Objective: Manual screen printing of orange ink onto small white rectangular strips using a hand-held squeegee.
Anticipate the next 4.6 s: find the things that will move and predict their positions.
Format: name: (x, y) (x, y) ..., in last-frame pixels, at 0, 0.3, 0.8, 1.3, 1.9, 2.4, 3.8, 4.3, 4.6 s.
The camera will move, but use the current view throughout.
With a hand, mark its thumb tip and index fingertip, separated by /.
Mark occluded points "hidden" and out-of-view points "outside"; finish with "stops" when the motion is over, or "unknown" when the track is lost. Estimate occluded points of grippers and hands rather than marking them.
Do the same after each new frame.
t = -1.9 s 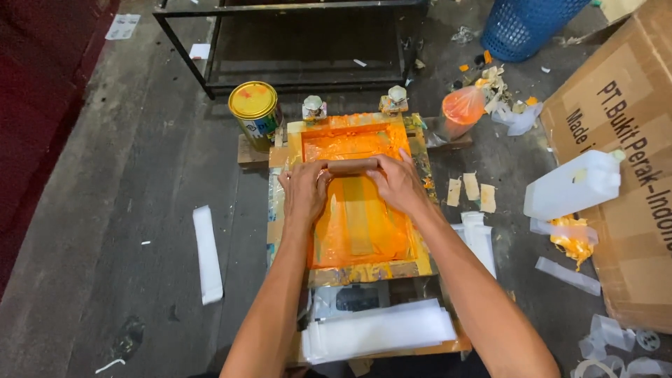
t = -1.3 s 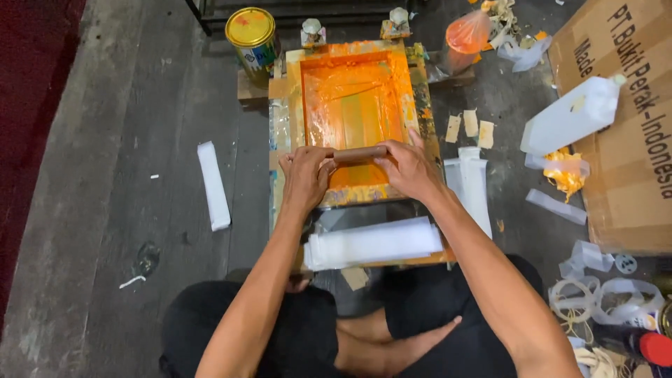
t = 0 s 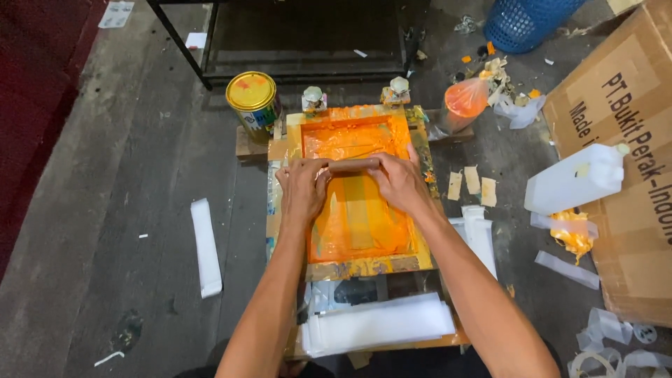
brown wooden squeegee: (354, 165) (355, 192) (359, 231) (358, 235) (411, 200) stops
wooden screen frame with orange ink: (357, 192) (357, 192) (357, 192) (357, 192) (357, 192) (359, 184) (359, 158) stops
translucent white strip: hidden hidden hidden hidden hidden hidden (358, 233) (353, 239) (341, 244)
left hand: (326, 173)/(332, 168) (326, 199)/(331, 198) (332, 243)/(333, 239) (333, 244)/(333, 233) (335, 266)/(300, 209) (314, 272)/(297, 235) (295, 210)/(271, 182) stops
right hand: (372, 168)/(370, 167) (375, 197)/(374, 194) (380, 238)/(385, 236) (366, 247)/(370, 232) (408, 213)/(420, 216) (417, 220)/(433, 214) (367, 268)/(365, 254) (361, 273)/(359, 256) (363, 276)/(361, 272)

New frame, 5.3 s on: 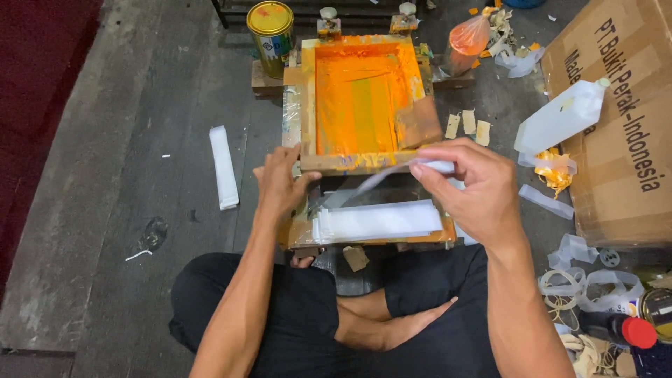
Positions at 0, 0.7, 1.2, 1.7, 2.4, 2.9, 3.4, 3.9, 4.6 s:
translucent white strip: (391, 172) (207, 124) (230, 147) (232, 163) (228, 160) (219, 157) stops
translucent white strip: hidden hidden hidden hidden hidden (393, 191) (393, 191) (374, 248) (370, 246)
stack of white strips: (377, 222) (377, 222) (377, 222) (377, 222) (377, 222) (377, 222) (364, 211) (374, 210) (374, 210)
left hand: (321, 176)/(300, 148) (209, 129)/(215, 136) (230, 193)/(231, 194) (214, 182)/(217, 181) (228, 180)/(224, 174) (246, 150)/(246, 141) (363, 228)/(358, 218) (339, 261)/(337, 253) (349, 257)/(352, 260)
right hand: (417, 171)/(417, 153) (214, 162)/(216, 141) (237, 157)/(239, 156) (245, 166)/(252, 159) (241, 169)/(242, 161) (277, 148)/(279, 141) (393, 201)/(398, 185) (402, 243)/(407, 252) (385, 260)/(389, 261)

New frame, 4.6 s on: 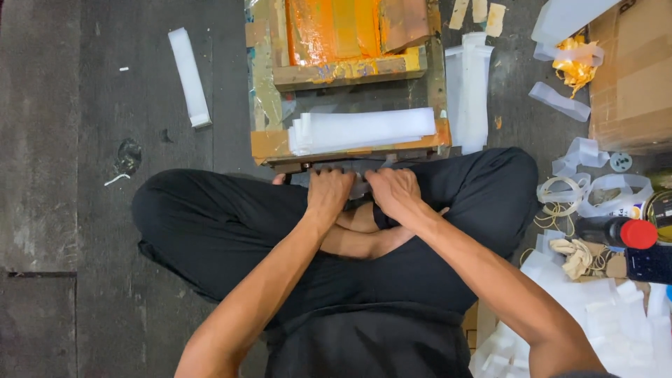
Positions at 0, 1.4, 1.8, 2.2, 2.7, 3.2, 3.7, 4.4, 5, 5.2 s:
wooden screen frame with orange ink: (346, 16) (346, 16) (346, 16) (346, 16) (346, 16) (346, 16) (346, 16) (346, 16) (346, 16) outside
translucent white strip: (359, 171) (365, 124) (364, 131) (367, 137) (375, 134) (365, 133) (363, 136) (371, 81) (396, 95) (398, 125)
stack of white strips: (362, 129) (364, 136) (364, 136) (367, 140) (375, 135) (365, 133) (362, 135) (363, 123) stops
left hand: (341, 183)/(344, 186) (308, 121)/(308, 114) (316, 122)/(309, 105) (333, 161)/(339, 130) (331, 163)/(313, 119) (318, 153)/(297, 116) (302, 136)/(298, 136) (322, 94)/(326, 85) (303, 98)/(286, 79) (300, 87)/(278, 66)
right hand: (377, 185)/(381, 186) (427, 117)/(416, 104) (417, 119)/(415, 96) (391, 150)/(383, 126) (444, 132)/(442, 113) (434, 130)/(437, 118) (419, 135)/(430, 116) (403, 96)/(387, 88) (411, 107)/(412, 96) (420, 129)/(408, 123)

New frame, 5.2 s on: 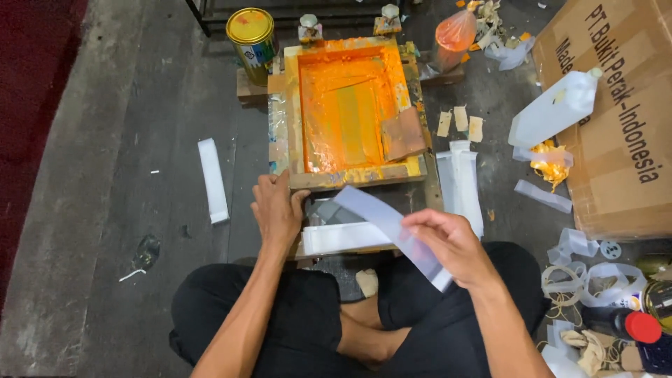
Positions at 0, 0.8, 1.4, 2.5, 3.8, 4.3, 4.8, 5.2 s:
brown wooden squeegee: (403, 134) (403, 134) (403, 134) (403, 134) (379, 143) (349, 100) (354, 172) (354, 173)
wooden screen frame with orange ink: (352, 110) (345, 59) (352, 60) (356, 68) (343, 119) stops
translucent white strip: (394, 228) (352, 162) (355, 146) (355, 146) hidden hidden hidden hidden
left hand: (307, 192)/(289, 175) (281, 95)/(266, 78) (284, 105)/(268, 79) (287, 117)/(270, 89) (315, 144)/(292, 141) (305, 141)/(292, 137) (301, 143)/(289, 136) (301, 144)/(290, 139)
right hand: (413, 230)/(402, 225) (364, 203)/(358, 195) (367, 189)/(361, 182) (371, 189)/(365, 182) (379, 158)/(392, 140) (354, 108)/(343, 100) (367, 177)/(353, 170) (368, 181)/(356, 176)

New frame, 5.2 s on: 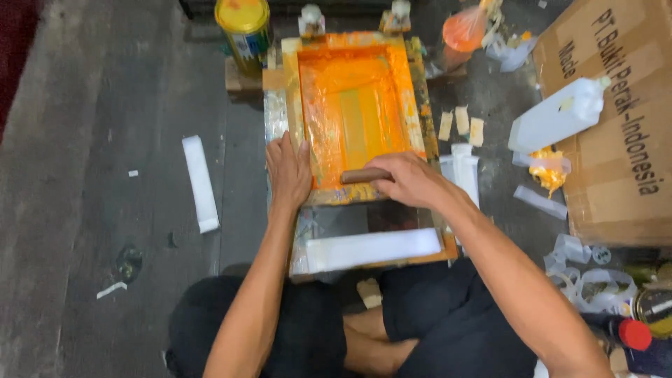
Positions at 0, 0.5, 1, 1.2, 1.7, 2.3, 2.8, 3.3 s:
brown wooden squeegee: (366, 175) (357, 95) (363, 164) (366, 174) (361, 137) (355, 126) (366, 170) (359, 117)
right hand: (379, 184)/(365, 177) (367, 105)/(351, 95) (375, 170)/(362, 164) (375, 178)/(365, 176) (373, 146)/(361, 141) (372, 136)/(358, 130) (373, 175)/(363, 173) (374, 129)/(358, 122)

